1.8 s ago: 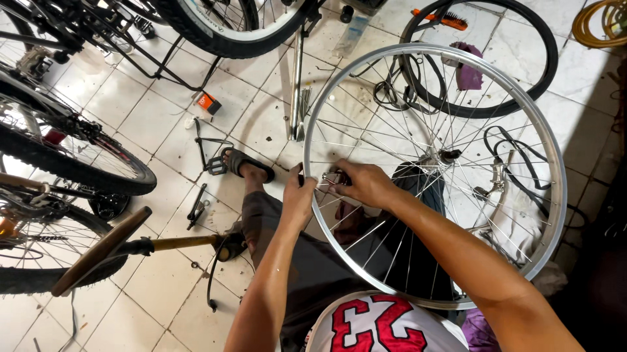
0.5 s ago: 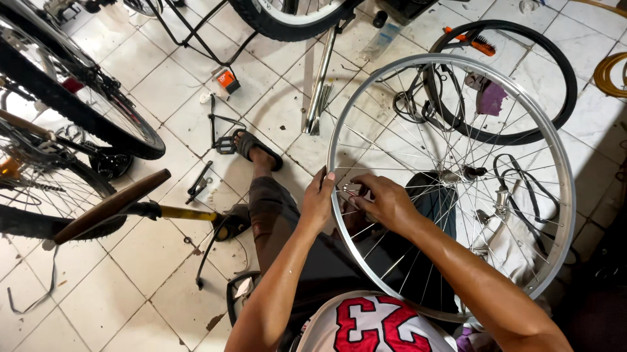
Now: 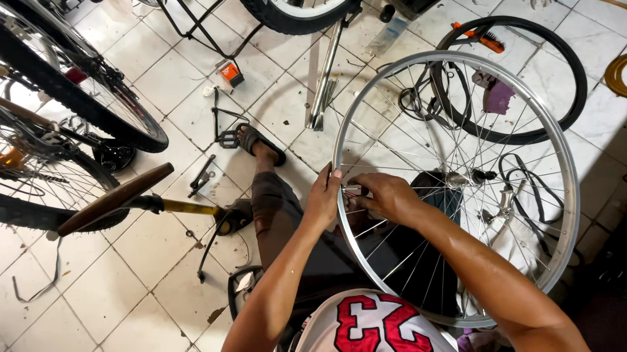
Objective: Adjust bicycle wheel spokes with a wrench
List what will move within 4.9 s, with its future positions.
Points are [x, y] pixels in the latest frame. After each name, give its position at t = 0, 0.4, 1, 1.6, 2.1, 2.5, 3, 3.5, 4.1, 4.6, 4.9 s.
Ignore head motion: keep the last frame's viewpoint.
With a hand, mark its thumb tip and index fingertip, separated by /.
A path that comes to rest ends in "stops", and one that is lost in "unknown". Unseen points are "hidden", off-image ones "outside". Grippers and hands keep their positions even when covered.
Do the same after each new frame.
small red ring spoke wrench: [355, 190] [354, 185] [356, 188] [356, 189] [353, 191] [354, 187] [353, 190] [352, 192] [355, 189] [358, 192] [371, 184]
left hand: [338, 170]/[331, 162] [339, 169]/[331, 162] [353, 183]/[336, 165] [348, 183]/[331, 164] [350, 182]/[333, 164] [350, 186]/[334, 164] [342, 168]/[334, 162] [336, 173]/[329, 166] [339, 172]/[331, 165] stops
right hand: [354, 201]/[354, 186] [351, 182]/[356, 184] [353, 183]/[359, 188] [355, 207]/[357, 182] [354, 189]/[357, 189] [356, 188]/[356, 181] [353, 195]/[354, 183] [350, 192]/[355, 192] [350, 202]/[352, 182] [351, 199]/[353, 182] [367, 195]/[368, 178]

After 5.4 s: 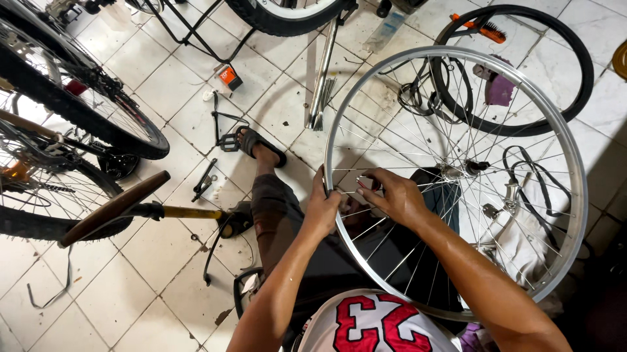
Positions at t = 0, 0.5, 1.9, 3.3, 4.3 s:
silver spoked bicycle wheel without tire: [456, 183] [458, 184] [451, 187] [467, 187] [468, 188]
small red ring spoke wrench: [366, 183] [349, 193] [354, 190] [350, 177] [351, 163]
left hand: [343, 192]/[326, 165] [333, 178]/[322, 167] stops
right hand: [361, 192]/[364, 177] [346, 202]/[343, 185] [350, 193]/[351, 188] [349, 188]/[344, 172] [353, 172]/[348, 155]

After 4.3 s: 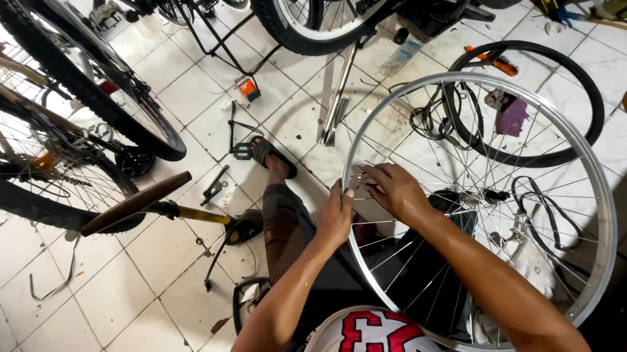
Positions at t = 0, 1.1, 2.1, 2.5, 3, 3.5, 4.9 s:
silver spoked bicycle wheel without tire: [479, 209] [477, 213] [473, 214] [473, 211] [469, 212] stops
small red ring spoke wrench: [364, 177] [363, 180] [364, 192] [367, 187] [368, 191] [365, 194] [359, 200]
left hand: [352, 190]/[343, 179] [354, 198]/[344, 182] [349, 169]/[348, 170] [363, 185]/[347, 168] [358, 186]/[346, 170] [354, 181]/[345, 172] [345, 189]/[339, 181]
right hand: [366, 186]/[362, 169] [356, 181]/[362, 189] [365, 202]/[363, 189] [369, 197]/[372, 181] [368, 200]/[368, 185] [362, 204]/[364, 188] [361, 204]/[362, 201]

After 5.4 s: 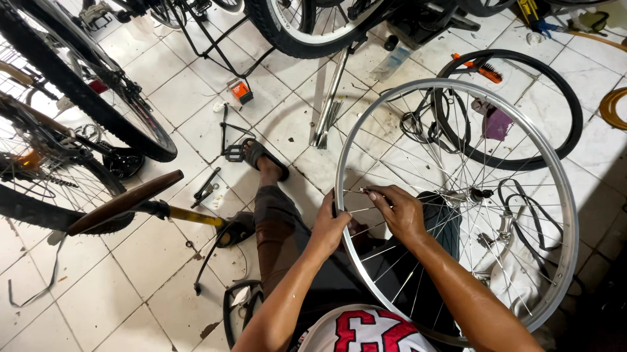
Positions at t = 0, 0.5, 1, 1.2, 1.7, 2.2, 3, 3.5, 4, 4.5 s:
silver spoked bicycle wheel without tire: [457, 209] [458, 208] [457, 208] [455, 207] [459, 207] [462, 208] [483, 224] [486, 225] [494, 217] [490, 216]
small red ring spoke wrench: [370, 193] [354, 208] [339, 185] [344, 181] [347, 181] [352, 182] [377, 192] [381, 195] [374, 194] [371, 197]
left hand: [349, 210]/[335, 187] [347, 198]/[337, 190] [326, 179]/[332, 182] [330, 177]/[335, 185] [333, 178]/[334, 182] [348, 181]/[344, 185] [347, 190]/[343, 180] [350, 185]/[349, 180] [358, 176]/[356, 173] [368, 190]/[355, 174]
right hand: [369, 194]/[367, 188] [355, 207]/[354, 197] [348, 221]/[352, 214] [348, 221]/[353, 217] [352, 223]/[355, 218] [355, 199]/[353, 181] [372, 203]/[382, 185] [376, 208]/[382, 188] [374, 208]/[374, 189] [370, 207]/[373, 191]

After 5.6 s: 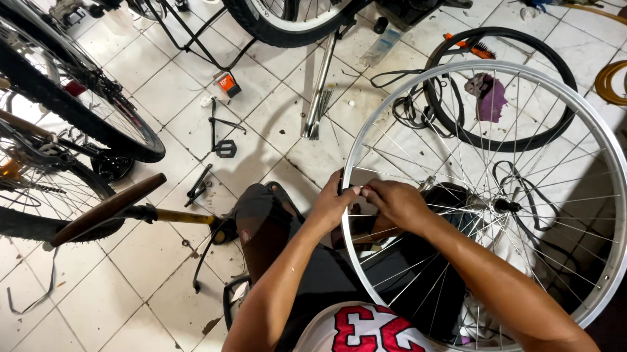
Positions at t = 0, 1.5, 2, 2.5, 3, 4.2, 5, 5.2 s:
silver spoked bicycle wheel without tire: [486, 207] [488, 209] [468, 207] [479, 205] [485, 208] [486, 209] [467, 204] [471, 204]
small red ring spoke wrench: [360, 191] [363, 190] [366, 191] [360, 193] [363, 181] [370, 164] [368, 156] [365, 158]
left hand: [358, 186]/[347, 170] [356, 187]/[347, 173] [362, 187]/[352, 176] [355, 179]/[345, 169] [352, 162]/[351, 157] [353, 171]/[350, 166] [352, 156]/[351, 150] [354, 159]/[354, 153]
right hand: [364, 195]/[367, 193] [363, 199]/[365, 186] [369, 194]/[370, 189] [362, 197]/[361, 188] [360, 194]/[366, 180] [368, 171]/[371, 155] [364, 168]/[365, 153] [366, 157]/[363, 155]

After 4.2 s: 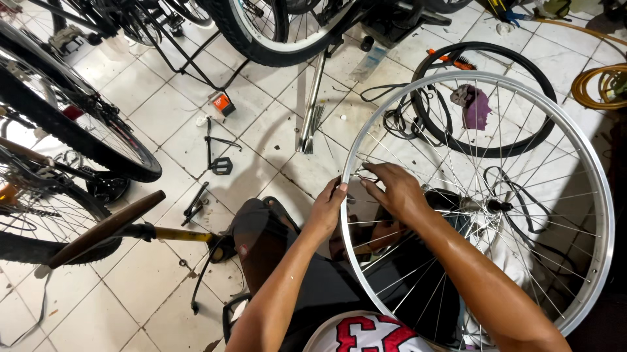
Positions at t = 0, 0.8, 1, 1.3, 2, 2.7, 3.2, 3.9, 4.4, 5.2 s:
silver spoked bicycle wheel without tire: [477, 213] [459, 209] [463, 209] [462, 209] [469, 208] [478, 208] stops
left hand: [348, 182]/[345, 178] [346, 168]/[346, 162] [349, 171]/[348, 165] [347, 159]/[345, 156] [362, 174]/[348, 160] [348, 161]/[345, 165] [345, 162]/[345, 164] [345, 162]/[345, 164] [346, 161]/[346, 163] [348, 167]/[345, 164]
right hand: [362, 182]/[364, 167] [358, 179]/[359, 165] [360, 168]/[357, 167] [357, 172]/[356, 169] [365, 180]/[367, 170] [362, 183]/[362, 171] [363, 178]/[365, 173] [364, 178]/[363, 171] [358, 182]/[361, 184] [369, 191]/[376, 177]

